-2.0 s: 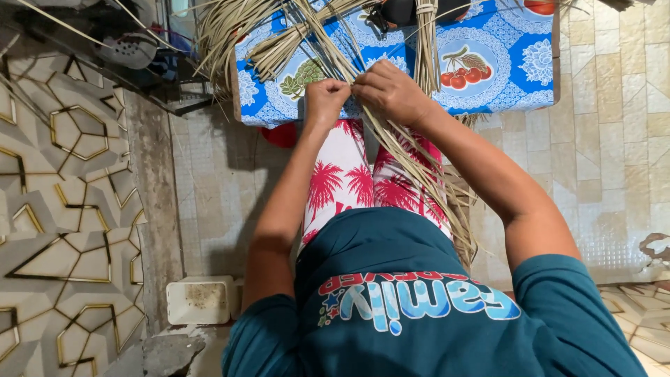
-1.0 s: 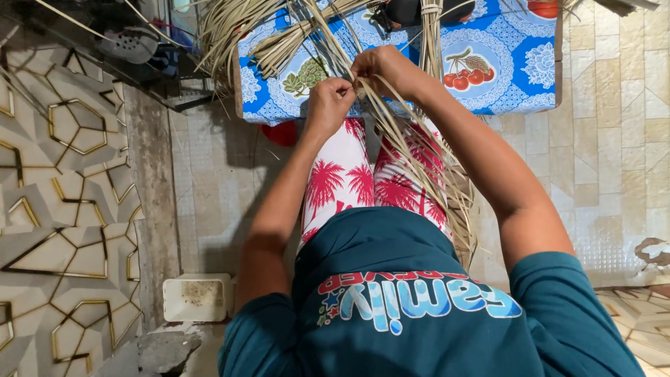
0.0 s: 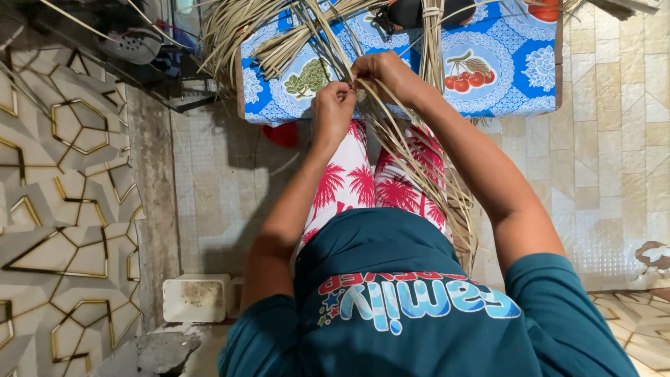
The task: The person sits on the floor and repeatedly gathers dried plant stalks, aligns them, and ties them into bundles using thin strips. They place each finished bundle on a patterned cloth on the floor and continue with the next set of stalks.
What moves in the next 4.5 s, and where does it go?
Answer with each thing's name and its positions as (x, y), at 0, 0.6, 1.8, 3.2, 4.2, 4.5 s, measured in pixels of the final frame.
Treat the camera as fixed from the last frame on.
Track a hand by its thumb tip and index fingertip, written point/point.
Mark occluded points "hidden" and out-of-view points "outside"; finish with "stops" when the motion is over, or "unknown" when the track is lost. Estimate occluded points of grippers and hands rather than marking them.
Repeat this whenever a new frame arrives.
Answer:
left hand: (352, 91)/(355, 94) (350, 94)/(354, 90) (360, 97)/(358, 107) (361, 99)/(362, 103) (357, 110)/(358, 113) (361, 106)/(365, 108)
right hand: (360, 81)/(353, 86) (359, 80)/(351, 85) (363, 92)/(356, 84) (377, 87)/(367, 92) (365, 96)/(360, 92) (368, 87)/(360, 94)

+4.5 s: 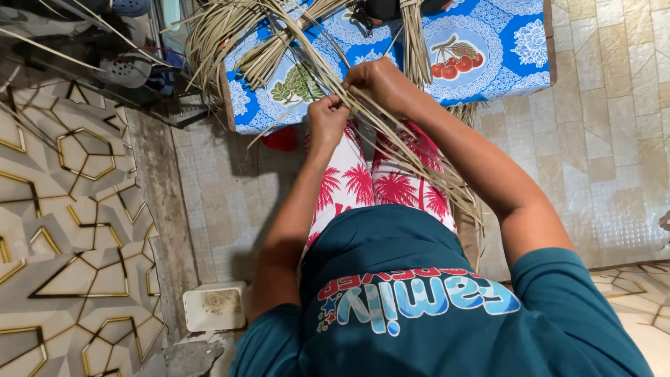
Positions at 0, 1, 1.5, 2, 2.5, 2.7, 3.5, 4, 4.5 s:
left hand: (350, 106)/(353, 108) (345, 107)/(350, 100) (351, 107)/(356, 106) (344, 117)/(354, 110) (345, 118)/(356, 114) (348, 117)/(355, 111) (353, 115)/(355, 109) (355, 112)/(356, 108) (358, 112)/(358, 111)
right hand: (353, 86)/(346, 94) (365, 106)/(359, 106) (368, 110)/(366, 110) (355, 91)/(356, 92) (366, 90)/(362, 102) (353, 94)/(352, 95) (362, 99)/(363, 96) stops

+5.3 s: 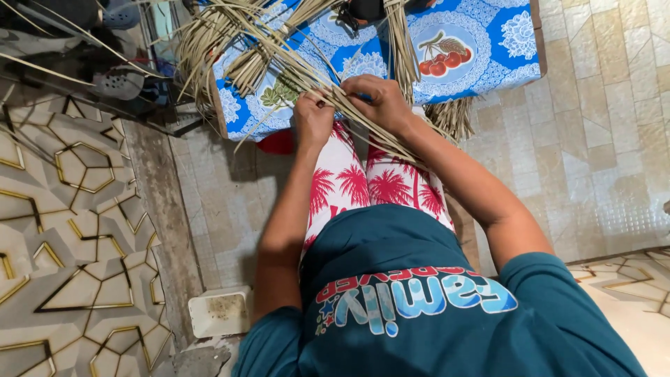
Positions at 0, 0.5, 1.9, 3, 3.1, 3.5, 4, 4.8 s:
left hand: (332, 97)/(333, 97) (334, 110)/(333, 110) (336, 119)/(331, 99) (333, 90)/(329, 91) (331, 92)/(330, 91) (330, 90)/(331, 90) (184, 25)/(184, 21) (312, 105)/(329, 126)
right hand: (345, 94)/(342, 93) (347, 106)/(345, 103) (341, 116)/(347, 100) (507, 156)/(500, 144) (358, 190)/(346, 169) (333, 118)/(333, 99) (336, 115)/(337, 101) (345, 136)/(352, 115)

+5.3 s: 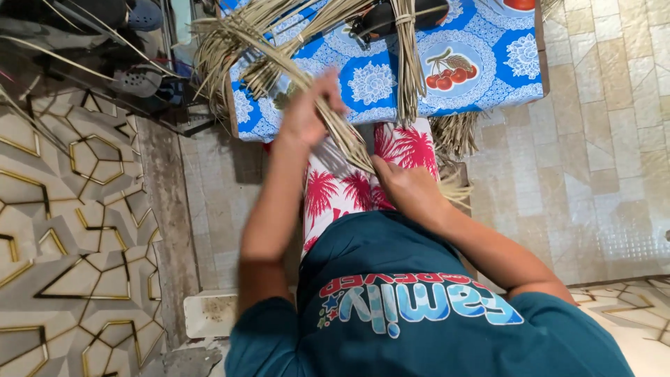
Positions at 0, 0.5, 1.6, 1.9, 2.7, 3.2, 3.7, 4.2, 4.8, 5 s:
loose bunch of long dried stalks: (341, 131) (359, 126) (356, 121) (355, 122) (348, 123) stops
single thin dried strip: hidden hidden hidden hidden (419, 87) (497, 129) outside (443, 168) (339, 165) (300, 165)
right hand: (387, 176)/(376, 162) (379, 168)/(374, 141) (455, 222)/(449, 183) (499, 274)/(495, 244) (416, 91)/(417, 87) (547, 167)/(550, 160) outside (443, 174)/(441, 173) (432, 208)/(425, 213) (442, 211)/(437, 211)

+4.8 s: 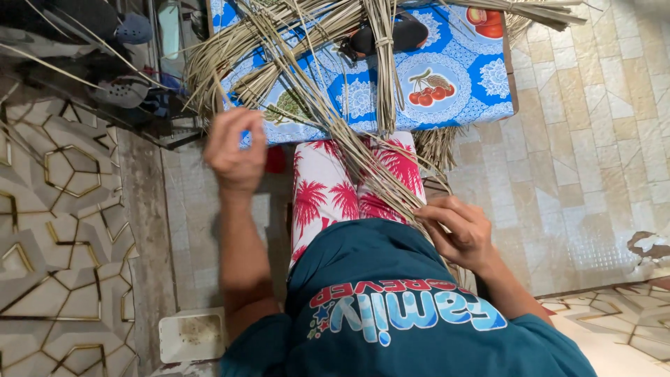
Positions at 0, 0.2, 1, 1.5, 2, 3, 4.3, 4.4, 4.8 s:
single thin dried strip: (330, 171) (292, 170) (366, 174) (421, 115) (364, 114) hidden hidden hidden hidden
left hand: (257, 118)/(261, 114) (153, 126)/(158, 122) (354, 181)/(358, 179) (311, 152)/(315, 150) (320, 125)/(325, 125) (330, 128)/(331, 124) stops
right hand: (420, 213)/(414, 218) (429, 216)/(425, 215) (379, 170)/(377, 169) (538, 79)/(535, 80) (451, 78)/(444, 66) (352, 123)/(360, 124) (333, 126)/(332, 122) stops

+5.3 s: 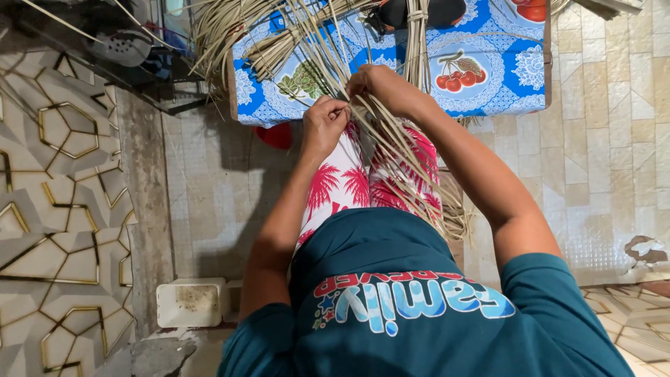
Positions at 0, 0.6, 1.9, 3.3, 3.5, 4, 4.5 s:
right hand: (363, 98)/(350, 101) (358, 111)/(356, 109) (362, 102)/(350, 103) (369, 123)/(365, 118) (365, 113)/(362, 109) (365, 96)/(351, 90) (367, 99)/(355, 102)

